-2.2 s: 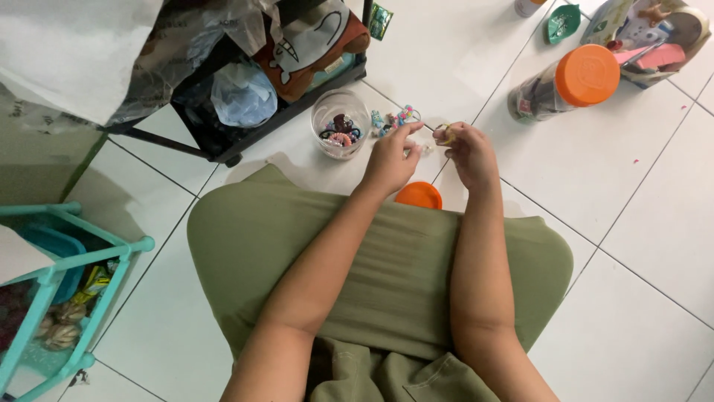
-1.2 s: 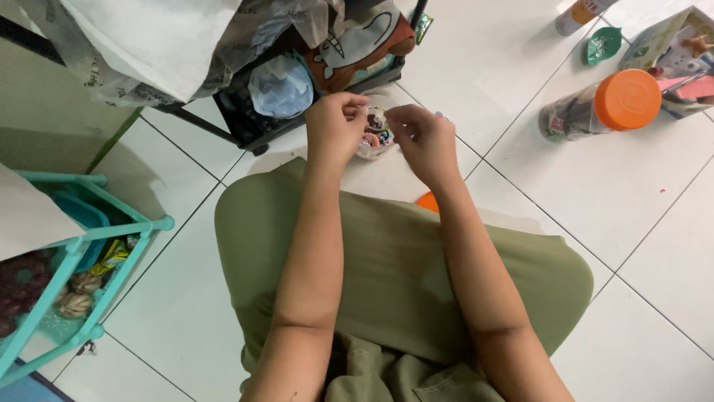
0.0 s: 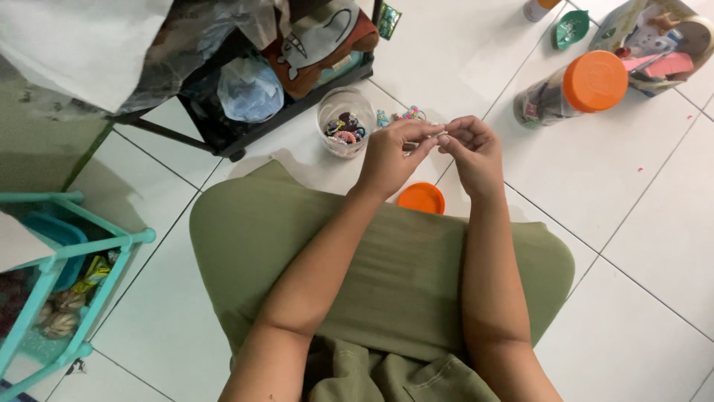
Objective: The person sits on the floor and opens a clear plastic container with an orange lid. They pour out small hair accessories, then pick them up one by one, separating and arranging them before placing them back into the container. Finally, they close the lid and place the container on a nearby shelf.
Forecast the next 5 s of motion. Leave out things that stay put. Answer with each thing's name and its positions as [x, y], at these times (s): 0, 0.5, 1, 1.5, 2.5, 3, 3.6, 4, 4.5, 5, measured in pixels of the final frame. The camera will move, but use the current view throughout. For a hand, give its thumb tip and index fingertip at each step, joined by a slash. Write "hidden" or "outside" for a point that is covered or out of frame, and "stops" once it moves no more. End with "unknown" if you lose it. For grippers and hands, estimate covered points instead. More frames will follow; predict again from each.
small beige hair clip: [440, 135] [331, 119] hidden hidden hidden hidden hidden hidden hidden hidden
small green hair clip: hidden hidden hidden hidden [414, 148] [435, 138] [331, 125] hidden hidden hidden
left hand: [437, 141]/[441, 121] [331, 120]/[334, 112] [410, 138]/[417, 126] [407, 166]/[402, 145] [412, 143]/[407, 142] [427, 143]/[429, 137] [328, 131]/[328, 116] [386, 138]/[395, 115] [407, 166]/[405, 149] [425, 142]/[424, 131]
right hand: [443, 135]/[449, 127] [340, 120]/[342, 113] [426, 134]/[425, 124] [411, 159]/[407, 151] [416, 154]/[424, 152] [440, 145]/[442, 134] [345, 134]/[344, 122] [424, 133]/[422, 123] [412, 152]/[420, 152] [429, 144]/[433, 138]

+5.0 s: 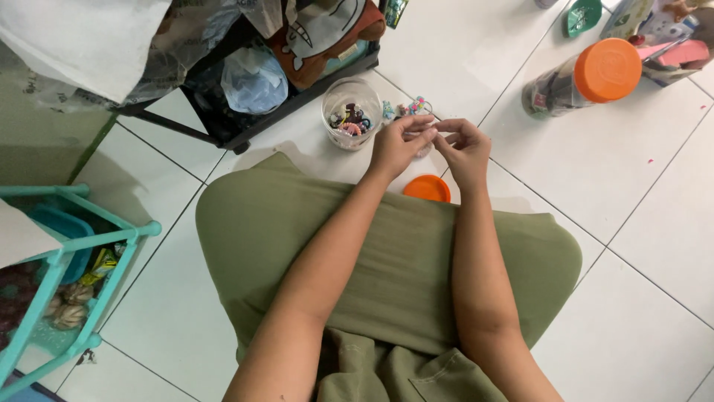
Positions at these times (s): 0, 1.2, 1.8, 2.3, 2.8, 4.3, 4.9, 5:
dusty pink scrunchie: [423, 148] [446, 154] hidden hidden [434, 163] stops
blue hair tie: [393, 131] [393, 131] [393, 131] [393, 131] [393, 131] [340, 116] [324, 130] [324, 130]
left hand: [430, 131]/[430, 120] [409, 132]/[413, 128] [412, 142]/[414, 138] [343, 107]/[342, 97] [347, 107]/[352, 86] [338, 117]/[332, 105] [415, 143]/[422, 130] [408, 145]/[413, 130]
right hand: [435, 132]/[439, 126] [462, 143]/[464, 140] [427, 144]/[427, 141] [376, 112]/[379, 107] [401, 101]/[396, 91] [353, 126]/[354, 114] [418, 137]/[417, 126] [412, 139]/[413, 130]

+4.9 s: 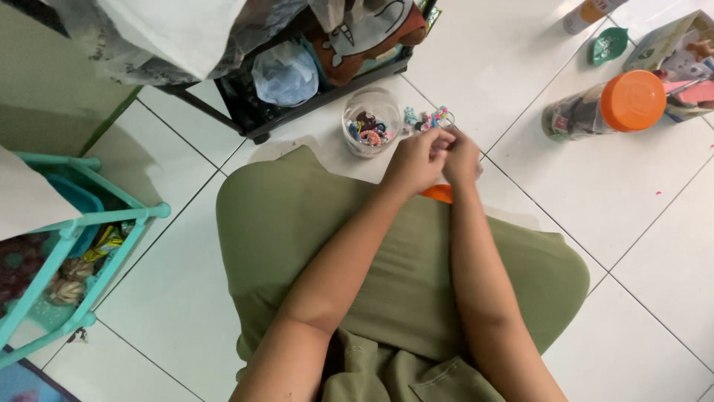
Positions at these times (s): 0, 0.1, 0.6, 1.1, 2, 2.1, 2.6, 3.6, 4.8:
light blue hair clip: hidden hidden [421, 137] [438, 116] [378, 122] [370, 123] stops
teal hair clip: hidden hidden hidden hidden hidden [408, 113] [415, 119] [377, 125] hidden
left hand: [443, 149]/[450, 138] [433, 151]/[440, 136] [421, 161]/[418, 131] [443, 131]/[445, 109] [404, 118]/[417, 102] [429, 139]/[446, 125] [410, 120]/[421, 104] [404, 114]/[403, 97] [444, 145]/[452, 127]
right hand: [439, 144]/[439, 133] [432, 146]/[434, 136] [430, 142]/[433, 141] [448, 132]/[441, 131] [452, 104]/[448, 98] [440, 127]/[439, 115] [421, 137]/[425, 129] [424, 114]/[421, 104] [466, 134]/[470, 128]

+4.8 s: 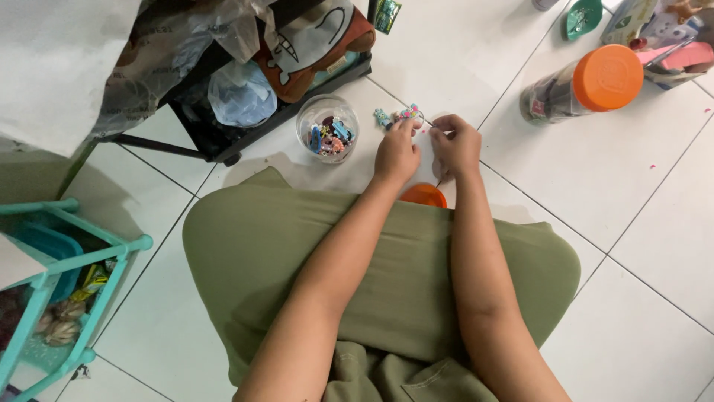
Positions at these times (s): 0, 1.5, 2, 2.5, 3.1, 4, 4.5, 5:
left hand: [413, 145]/[418, 125] [348, 119]/[345, 113] [302, 129]/[295, 111] [400, 139]/[406, 114] [392, 160]/[384, 131] [403, 138]/[401, 134] [401, 133]/[402, 136] [403, 142]/[409, 138]
right hand: [434, 131]/[438, 124] [379, 141]/[381, 130] [330, 142]/[323, 128] [433, 135]/[434, 126] [399, 136]/[398, 133] [429, 131]/[433, 133] stops

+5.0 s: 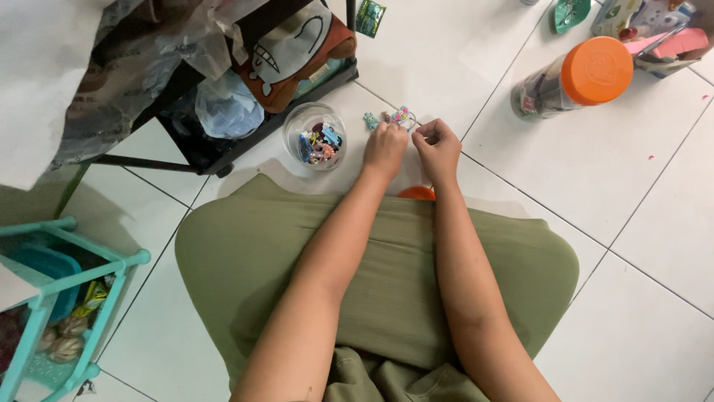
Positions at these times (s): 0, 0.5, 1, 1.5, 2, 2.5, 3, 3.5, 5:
tiny dark hair clip: hidden hidden hidden [371, 136] [371, 136] [371, 136] [371, 136] [387, 141] hidden
tiny blue hair clip: hidden hidden hidden [376, 142] [398, 134] [393, 140] [373, 151] [375, 146] hidden
left hand: [394, 141]/[399, 137] [373, 121]/[368, 118] [283, 133]/[282, 126] [292, 130]/[290, 122] [388, 146]/[387, 121] [382, 147]/[375, 138] [378, 148]/[374, 153] [378, 144]/[375, 148] [389, 150]/[379, 126]
right hand: [417, 134]/[421, 135] [387, 127]/[392, 126] [312, 133]/[306, 123] [406, 112]/[400, 105] [403, 140]/[400, 128] [393, 146]/[399, 142] [384, 136]/[389, 126] [390, 147]/[396, 142] [405, 133]/[405, 124]

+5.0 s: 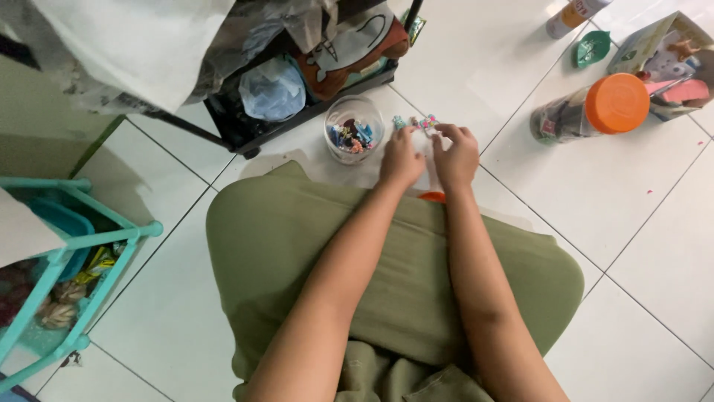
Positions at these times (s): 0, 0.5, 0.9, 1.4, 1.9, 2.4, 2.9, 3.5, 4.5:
hair tie with colorful flower charms: [428, 123] [435, 120] [437, 132] [404, 139] [425, 142] [350, 110] [347, 125] stops
left hand: [417, 153]/[411, 129] [414, 148]/[410, 135] [433, 135]/[434, 125] [408, 141]/[403, 142] [427, 145]/[425, 139] [343, 128]/[336, 112] [370, 139]/[376, 126] [412, 156]/[405, 141] [413, 141]/[414, 135]
right hand: [437, 138]/[438, 130] [446, 130]/[446, 130] [452, 136]/[450, 138] [432, 139]/[432, 135] [430, 150]/[436, 143] [383, 135]/[385, 126] [437, 107]/[435, 101] [421, 133]/[424, 121] [420, 146]/[420, 140]

